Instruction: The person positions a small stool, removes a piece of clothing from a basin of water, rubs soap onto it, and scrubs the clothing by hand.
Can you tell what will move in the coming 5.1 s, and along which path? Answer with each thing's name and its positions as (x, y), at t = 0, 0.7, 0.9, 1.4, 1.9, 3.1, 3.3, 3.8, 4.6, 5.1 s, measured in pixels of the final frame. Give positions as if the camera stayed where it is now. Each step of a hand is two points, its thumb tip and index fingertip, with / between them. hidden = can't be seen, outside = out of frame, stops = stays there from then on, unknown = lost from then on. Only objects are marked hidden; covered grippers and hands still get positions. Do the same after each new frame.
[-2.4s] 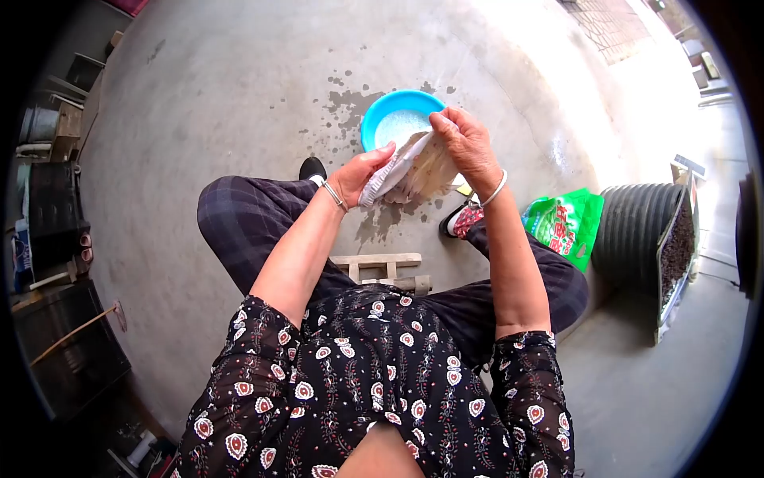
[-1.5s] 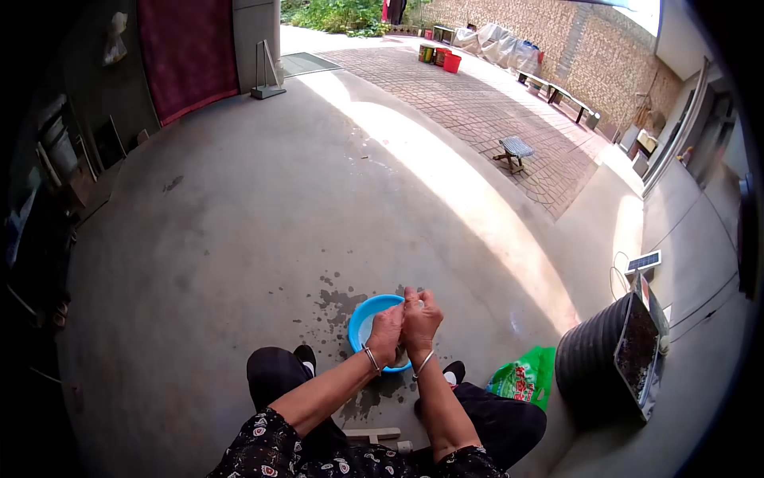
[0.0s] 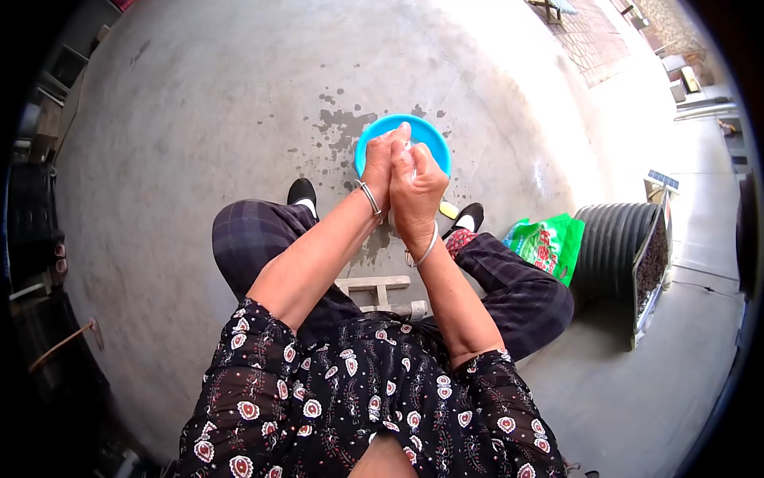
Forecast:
white stained garment: (407, 153) (412, 165) (410, 152) (426, 179) (416, 172) (418, 178) (420, 168) (447, 168) (411, 150) (420, 173)
left hand: (410, 129)/(413, 143) (413, 135)/(415, 149) (409, 131)/(411, 145) (425, 144)/(433, 150) (416, 133)/(420, 143) (422, 138)/(427, 151) (418, 123)/(431, 135) (428, 162)/(438, 157) (404, 123)/(417, 145) (419, 131)/(430, 149)
right hand: (410, 137)/(412, 159) (431, 129)/(424, 149) (414, 140)/(413, 158) (483, 139)/(458, 150) (425, 129)/(430, 147) (437, 127)/(433, 150) (449, 133)/(441, 146) (494, 134)/(489, 135) (412, 136)/(423, 146) (428, 132)/(436, 140)

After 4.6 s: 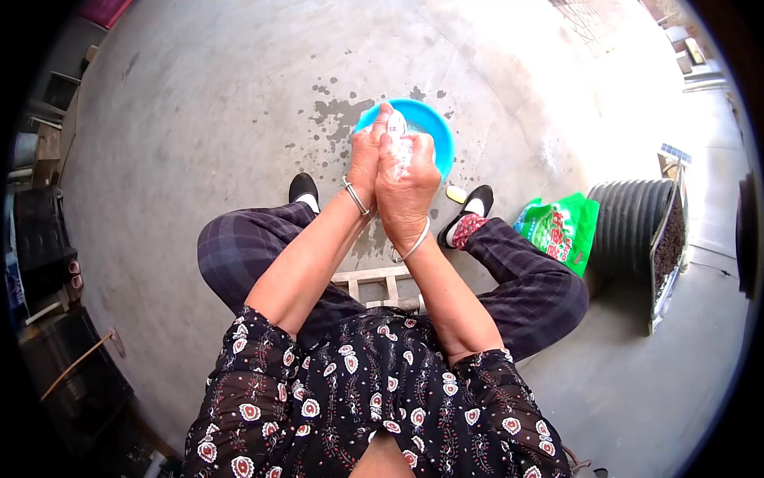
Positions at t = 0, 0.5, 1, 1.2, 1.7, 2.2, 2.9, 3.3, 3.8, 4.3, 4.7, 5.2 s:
white stained garment: (399, 141) (411, 164) (404, 149) (414, 146) (423, 162) (406, 169) (413, 159) (407, 177) (409, 148) (410, 173) (405, 179) (422, 160)
left hand: (389, 112)/(406, 134) (406, 119)/(421, 137) (395, 118)/(413, 135) (399, 118)/(414, 140) (403, 121)/(422, 128) (401, 128)/(422, 139) (406, 131)/(425, 140) (403, 128)/(424, 146) (397, 122)/(414, 139) (404, 130)/(423, 143) (405, 137)/(422, 145) (407, 129)/(428, 132)
right hand: (396, 126)/(411, 136) (417, 119)/(427, 127) (402, 135)/(411, 144) (406, 135)/(417, 143) (463, 121)/(442, 122) (419, 128)/(430, 134) (416, 147)/(429, 144) (416, 121)/(427, 131) (404, 139)/(412, 147) (430, 122)/(431, 133) (411, 133)/(423, 139) (453, 126)/(439, 128)

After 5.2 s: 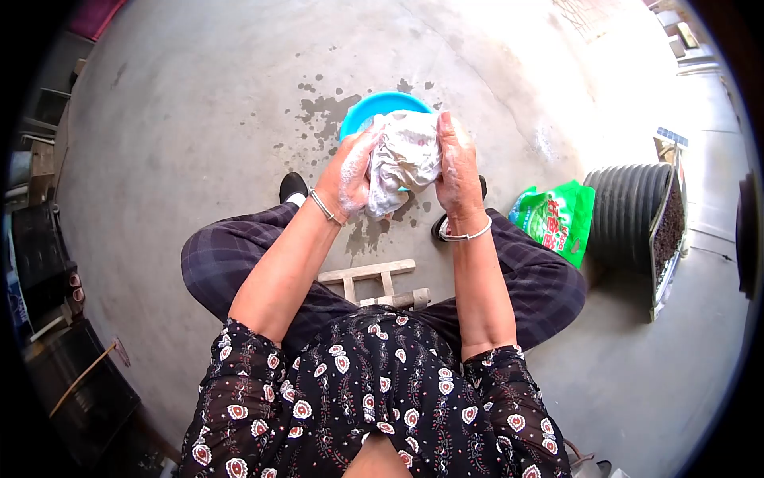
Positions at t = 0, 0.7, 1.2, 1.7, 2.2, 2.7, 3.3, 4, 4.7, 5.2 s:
white stained garment: (403, 155) (397, 145) (411, 164) (402, 157) (387, 159) (367, 137) (376, 151) (369, 139) (381, 148) (400, 166)
left hand: (386, 124)/(409, 126) (386, 127)/(401, 124) (410, 161)/(424, 160) (375, 125)/(392, 115) (398, 139)/(406, 133) (368, 126)/(390, 129) (376, 133)/(390, 134) (381, 135)/(392, 135) (381, 140)/(399, 142) (384, 121)/(409, 126)
right hand: (434, 118)/(421, 121) (416, 138)/(421, 125) (437, 106)/(426, 103) (446, 169)/(426, 154) (396, 125)/(407, 145) (360, 148)/(378, 166) (381, 129)/(389, 153) (376, 136)/(382, 160) (371, 143)/(387, 157) (433, 117)/(407, 135)

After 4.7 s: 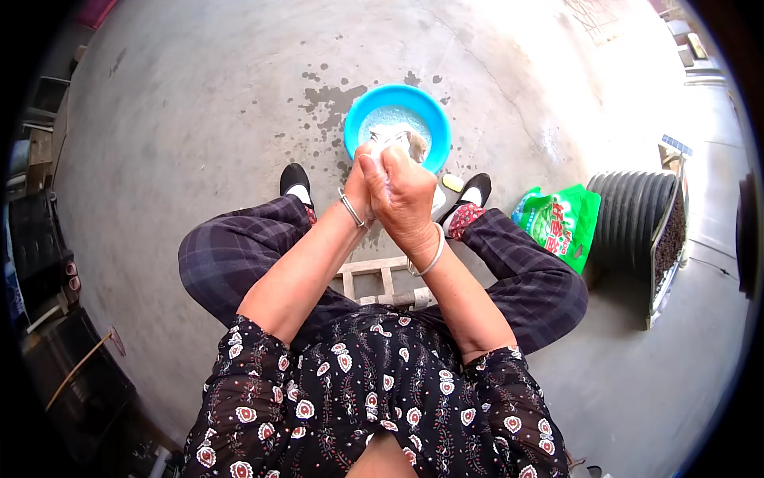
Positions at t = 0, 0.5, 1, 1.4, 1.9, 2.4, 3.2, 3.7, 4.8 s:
white stained garment: (392, 146) (410, 165) (415, 156) (412, 159) (386, 141) (392, 148) (378, 139) (384, 142) (377, 140)
left hand: (391, 137)/(410, 140) (397, 119)/(422, 124) (399, 132)/(412, 119) (386, 121)/(395, 111) (393, 130)/(406, 127) (391, 125)/(408, 126) (379, 126)/(395, 131) (392, 132)/(401, 130) (381, 127)/(397, 130)
right hand: (382, 141)/(398, 157) (445, 115)/(418, 132) (459, 161)/(435, 145) (456, 179)/(442, 155) (374, 155)/(394, 163) (399, 115)/(409, 131) (383, 131)/(391, 143) (394, 127)/(402, 141) (386, 132)/(392, 144)

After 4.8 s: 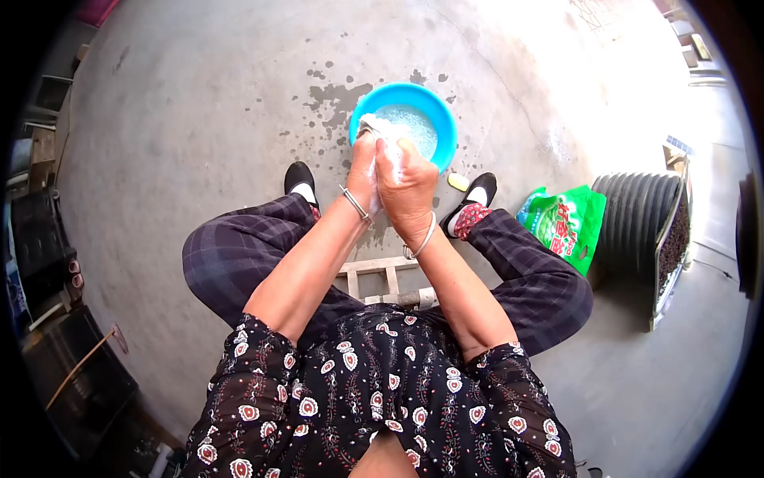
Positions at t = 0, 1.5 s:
white stained garment: (384, 140) (419, 161)
left hand: (389, 126)/(404, 130) (404, 120)/(416, 116)
right hand: (394, 131)/(400, 144) (454, 140)/(446, 139)

